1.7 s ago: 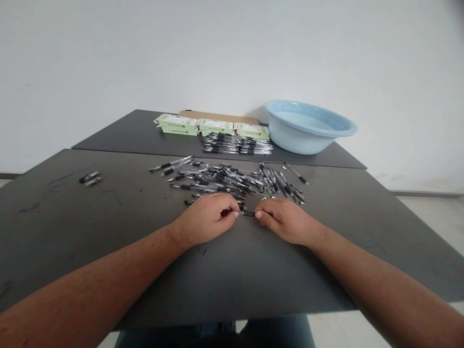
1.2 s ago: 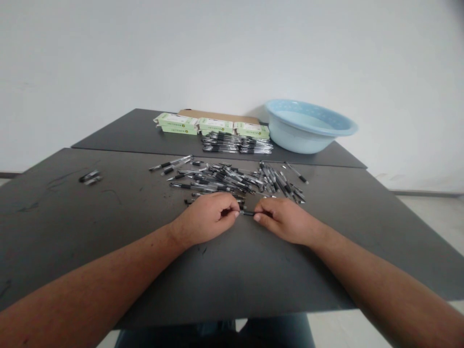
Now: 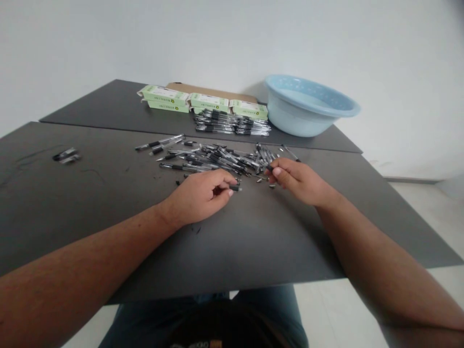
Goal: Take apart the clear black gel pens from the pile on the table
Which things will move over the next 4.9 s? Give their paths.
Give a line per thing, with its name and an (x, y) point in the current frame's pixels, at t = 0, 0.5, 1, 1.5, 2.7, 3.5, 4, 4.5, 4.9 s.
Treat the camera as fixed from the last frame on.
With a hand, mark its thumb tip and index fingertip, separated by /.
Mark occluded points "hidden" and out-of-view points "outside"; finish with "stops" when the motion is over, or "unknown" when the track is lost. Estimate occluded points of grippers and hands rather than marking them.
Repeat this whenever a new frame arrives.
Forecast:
clear black gel pen: (276, 169) (282, 177) (275, 174) (278, 169) (258, 189) (259, 185) (256, 188) stops
small silver pen tip: hidden hidden hidden (268, 172) (242, 197) (236, 182) (237, 186) stops
left hand: (229, 192)/(234, 185) (230, 193)/(234, 189) (230, 193)/(234, 189) (230, 193)/(234, 190) (240, 198)/(240, 196) (233, 185)/(231, 181) (234, 188)/(234, 187) (234, 192)/(235, 190) (233, 191)/(235, 191)
right hand: (272, 171)/(269, 179) (277, 184)/(279, 183) (270, 180)/(271, 178) (270, 174)/(272, 175) (245, 196)/(248, 194) (259, 187)/(248, 185) (257, 191)/(246, 188) (254, 193)/(244, 189) (253, 193)/(244, 188)

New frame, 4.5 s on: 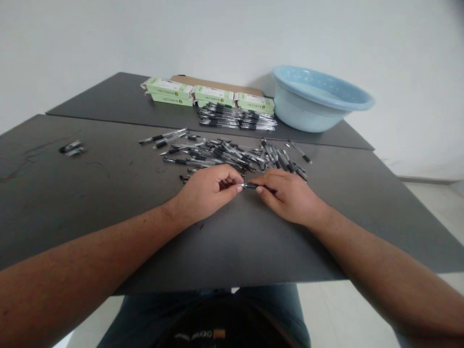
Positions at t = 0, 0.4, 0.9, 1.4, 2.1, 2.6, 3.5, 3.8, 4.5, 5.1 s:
right hand: (260, 190)/(249, 185) (258, 189)/(249, 184) (259, 191)/(252, 184) (260, 191)/(255, 190) (259, 194)/(259, 190) (259, 194)/(257, 191) (259, 194)/(257, 190) (259, 194)/(256, 186) (259, 194)/(256, 189) (258, 193)/(256, 192)

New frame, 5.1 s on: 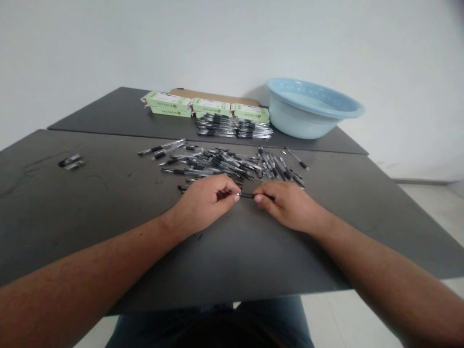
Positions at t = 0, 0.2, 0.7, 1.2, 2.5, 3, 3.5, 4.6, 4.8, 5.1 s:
clear black gel pen: (259, 196) (259, 197) (259, 198) (259, 197) (259, 197) (259, 197) (259, 197) (257, 197) (277, 170) (308, 159)
small silver pen tip: (239, 194) (239, 195) (240, 195) (240, 195) (239, 195) (239, 193) (240, 195) (238, 192) (261, 160) (294, 151)
left hand: (235, 197)/(238, 196) (235, 197)/(238, 196) (234, 196)/(238, 196) (235, 196)/(237, 195) (235, 196)/(237, 195) (235, 196)/(238, 195) (235, 196)/(238, 194) (236, 196)/(238, 189) (235, 194)/(235, 175) (235, 194)/(234, 177)
right hand: (257, 201)/(254, 200) (256, 202)/(256, 200) (256, 202)/(254, 197) (257, 200)/(254, 201) (256, 202)/(255, 202) (256, 202)/(255, 200) (257, 200)/(255, 201) (256, 203)/(254, 203) (278, 176)/(274, 175) (304, 167)/(307, 169)

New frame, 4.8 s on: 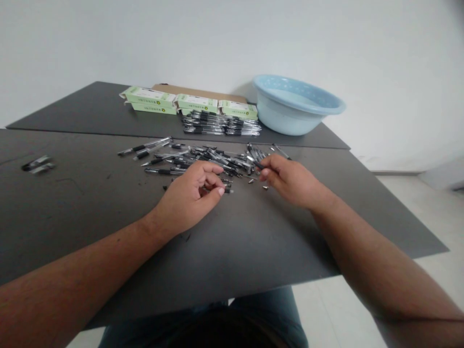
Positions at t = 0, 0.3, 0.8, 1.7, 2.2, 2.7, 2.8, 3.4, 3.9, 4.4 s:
clear black gel pen: (264, 167) (295, 155) (291, 167) (250, 191) (252, 182) (245, 188) (245, 189) (244, 191) (245, 184) (243, 188)
small silver pen tip: (249, 158) (281, 147) (275, 161) (237, 181) (237, 178) (228, 187) (229, 187) (228, 190) hidden hidden
clear pen cap: hidden hidden (288, 179) (233, 202) (217, 182) (219, 186) (219, 187) (220, 190) (221, 184) (218, 187)
left hand: (223, 192)/(222, 173) (222, 193)/(221, 175) (223, 192)/(222, 176) (227, 203)/(238, 197) (216, 184)/(217, 178) (221, 191)/(223, 186) (222, 191)/(224, 186) (223, 194)/(226, 190) (221, 187)/(220, 182) (222, 190)/(223, 184)
right hand: (265, 173)/(262, 172) (291, 163)/(293, 165) (289, 177)/(290, 175) (238, 207)/(242, 201) (253, 184)/(247, 187) (250, 191)/(242, 189) (249, 193)/(242, 189) (247, 195)/(239, 193) (253, 189)/(249, 187) (252, 190)/(251, 194)

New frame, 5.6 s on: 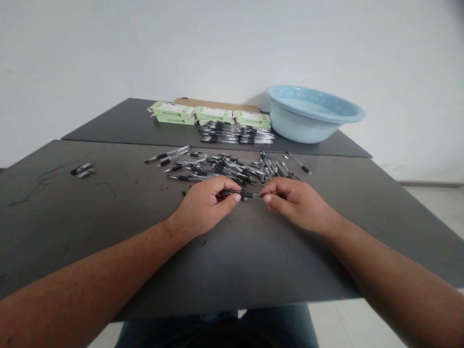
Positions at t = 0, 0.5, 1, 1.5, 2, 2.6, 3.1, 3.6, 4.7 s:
clear black gel pen: (257, 195) (275, 167) (235, 127) (232, 126) hidden hidden hidden hidden hidden
clear pen cap: (233, 192) (256, 162) hidden hidden hidden hidden hidden hidden hidden
clear black gel pen: (299, 163) (299, 163) (299, 163) (299, 163) (299, 163) (293, 162) (285, 175) (292, 175) (301, 179)
left hand: (238, 197)/(239, 191) (235, 193)/(234, 178) (230, 193)/(234, 182) (231, 196)/(237, 184) (233, 193)/(236, 183) (233, 195)/(237, 184) (234, 196)/(239, 184) stops
right hand: (266, 198)/(264, 199) (278, 171)/(274, 174) (237, 130)/(236, 127) (234, 129)/(231, 124) (301, 148)/(296, 145) (288, 157)/(284, 156) (283, 174)/(278, 172) (289, 172)/(284, 170) (288, 160)/(285, 161)

